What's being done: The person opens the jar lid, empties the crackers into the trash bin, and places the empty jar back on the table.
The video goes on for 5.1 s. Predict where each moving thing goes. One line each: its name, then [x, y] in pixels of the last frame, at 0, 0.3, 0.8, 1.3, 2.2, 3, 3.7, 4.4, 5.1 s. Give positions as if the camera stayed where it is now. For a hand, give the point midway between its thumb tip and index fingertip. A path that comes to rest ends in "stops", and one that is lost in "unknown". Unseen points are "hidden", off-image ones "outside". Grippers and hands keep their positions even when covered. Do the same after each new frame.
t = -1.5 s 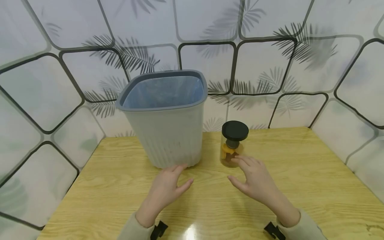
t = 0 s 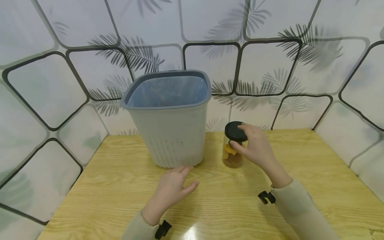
clear cracker jar: [233, 151] [233, 151] [232, 151] [233, 151] [232, 154] [227, 163] [221, 174] [219, 178] [218, 179]
black round jar lid: [238, 131] [238, 131] [237, 131] [237, 130] [236, 134] [231, 143] [223, 154] [221, 158] [220, 159]
left hand: [196, 175] [196, 175] [197, 176] [197, 176] [197, 176] [197, 177] [198, 177] [198, 170] [214, 170]
right hand: [235, 135] [234, 132] [234, 131] [235, 130] [234, 135] [229, 144] [222, 155] [220, 160] [219, 160]

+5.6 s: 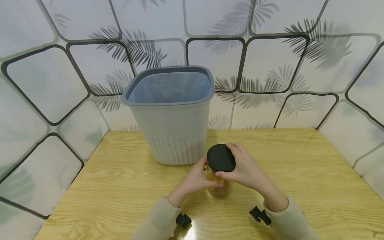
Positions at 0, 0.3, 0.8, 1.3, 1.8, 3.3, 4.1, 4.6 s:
black round jar lid: [222, 158] [221, 158] [219, 161] [219, 161] [218, 161] [218, 163] stops
right hand: [221, 158] [220, 159] [218, 161] [216, 161] [216, 161] [215, 163] stops

